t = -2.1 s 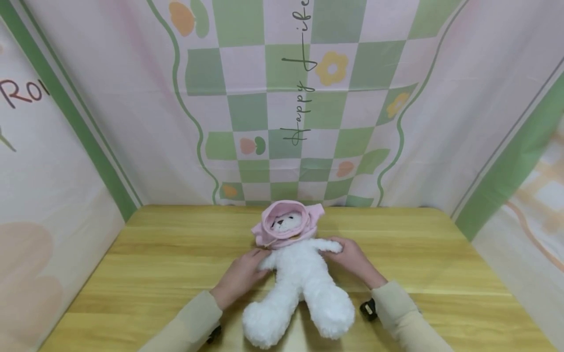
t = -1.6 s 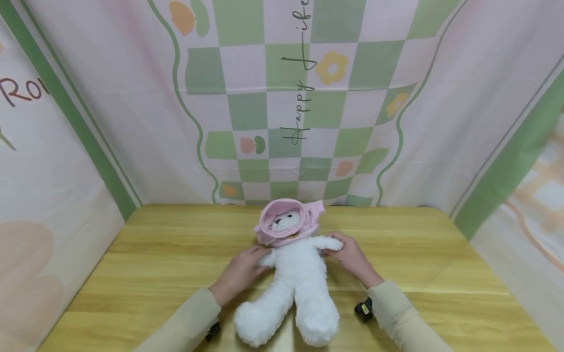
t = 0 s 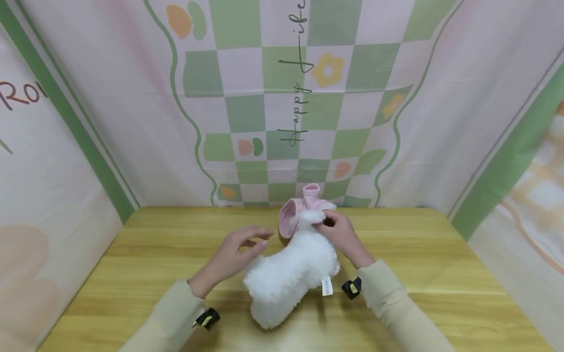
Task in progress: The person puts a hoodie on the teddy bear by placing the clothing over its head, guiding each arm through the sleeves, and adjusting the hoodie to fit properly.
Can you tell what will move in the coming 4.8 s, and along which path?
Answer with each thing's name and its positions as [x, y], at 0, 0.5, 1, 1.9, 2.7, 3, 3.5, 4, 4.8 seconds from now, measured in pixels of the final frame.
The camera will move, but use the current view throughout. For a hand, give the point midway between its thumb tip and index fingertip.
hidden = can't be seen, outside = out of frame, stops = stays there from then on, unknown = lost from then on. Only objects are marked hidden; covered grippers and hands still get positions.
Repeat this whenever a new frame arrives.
white teddy bear: [305, 259] [299, 258] [289, 251] [285, 255] [278, 267] [278, 272] [281, 274] [284, 276] [286, 276]
small pink hoodie: [300, 210] [299, 204] [291, 198] [267, 204] [252, 218] [246, 223] [258, 222] [266, 220] [282, 223]
left hand: [284, 240] [283, 266] [274, 252] [279, 265] [276, 235] [290, 236] [290, 240] stops
right hand: [325, 223] [324, 228] [318, 242] [311, 246] [298, 264] [299, 269] [307, 228] [304, 219] [304, 237]

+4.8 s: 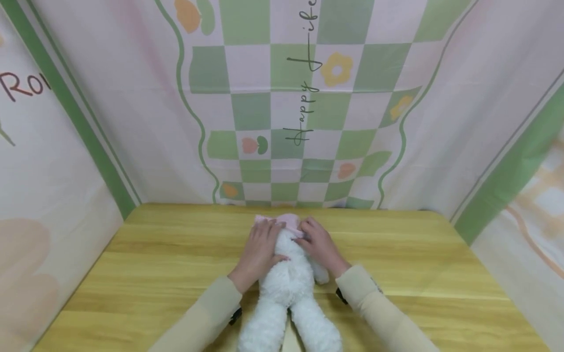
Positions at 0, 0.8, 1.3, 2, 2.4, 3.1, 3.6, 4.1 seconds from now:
small pink hoodie: [285, 223] [286, 232] [289, 231] [287, 237] [289, 237] [284, 233] [284, 235] [287, 241]
left hand: [297, 242] [294, 245] [298, 239] [295, 241] [289, 243] [295, 258] [301, 272] [295, 275]
right hand: [307, 237] [317, 247] [309, 238] [306, 240] [310, 243] [309, 240] [313, 253] [309, 269]

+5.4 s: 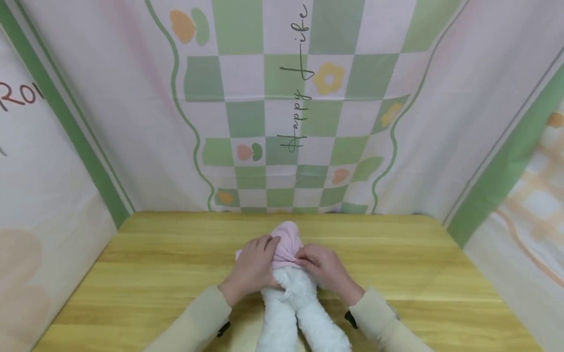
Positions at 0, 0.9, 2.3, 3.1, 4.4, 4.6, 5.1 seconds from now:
small pink hoodie: [285, 246] [288, 246] [290, 252] [289, 258] [289, 250] [288, 250] [285, 247]
left hand: [294, 264] [295, 270] [299, 260] [298, 268] [296, 263] [295, 262] [297, 275]
right hand: [308, 261] [309, 247] [310, 252] [311, 262] [309, 263] [307, 270] [305, 278]

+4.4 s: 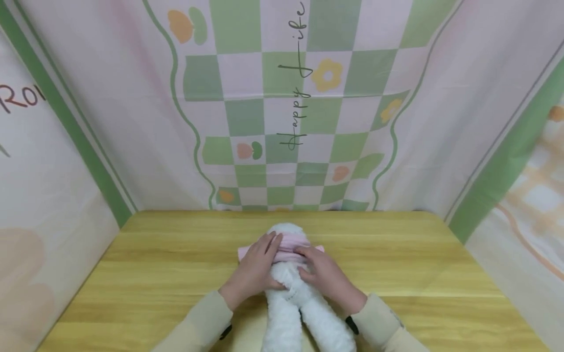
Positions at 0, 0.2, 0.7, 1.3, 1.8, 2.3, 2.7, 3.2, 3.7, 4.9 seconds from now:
small pink hoodie: [290, 247] [289, 248] [286, 245] [284, 248] [285, 250] [285, 250] [287, 252] [289, 252] [287, 256] [277, 258]
left hand: [297, 260] [296, 259] [297, 272] [290, 272] [293, 262] [294, 269] [295, 264] [296, 264] [293, 268] [297, 229]
right hand: [310, 260] [308, 267] [306, 275] [312, 273] [307, 261] [308, 267] [308, 270] [310, 256] [307, 263] [308, 265]

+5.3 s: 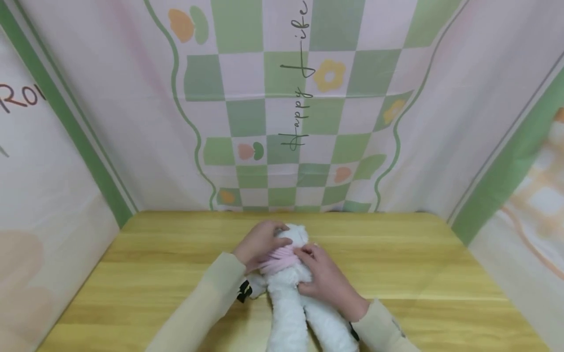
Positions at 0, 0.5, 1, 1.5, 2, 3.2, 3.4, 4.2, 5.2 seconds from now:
white teddy bear: [288, 287] [288, 290] [289, 294] [293, 295] [290, 294] [290, 295] [293, 295] [293, 292] [284, 271]
small pink hoodie: [280, 259] [287, 258] [286, 258] [280, 260] [279, 256] [277, 283] [279, 278] [280, 266] [280, 241]
left hand: [302, 236] [299, 232] [296, 226] [297, 228] [290, 224] [291, 223] [291, 224] [280, 238] [284, 263]
right hand: [308, 267] [302, 287] [299, 289] [296, 254] [294, 278] [299, 283] [297, 277] [316, 281] [308, 263]

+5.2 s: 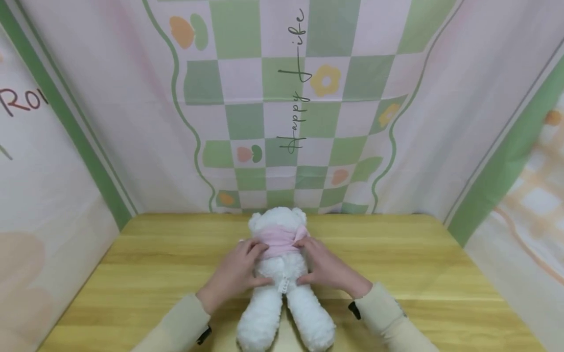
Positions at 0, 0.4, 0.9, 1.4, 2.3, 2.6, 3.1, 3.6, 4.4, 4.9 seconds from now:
small pink hoodie: [279, 242] [281, 244] [284, 241] [281, 238] [278, 233] [278, 236] [281, 239] [285, 239] [288, 236] [289, 237]
left hand: [283, 263] [289, 268] [286, 261] [292, 262] [293, 257] [293, 259] [295, 263] [283, 262] [295, 248] [302, 253]
right hand: [306, 264] [313, 271] [315, 268] [303, 260] [313, 250] [307, 251] [310, 255] [311, 256] [312, 248] [311, 253]

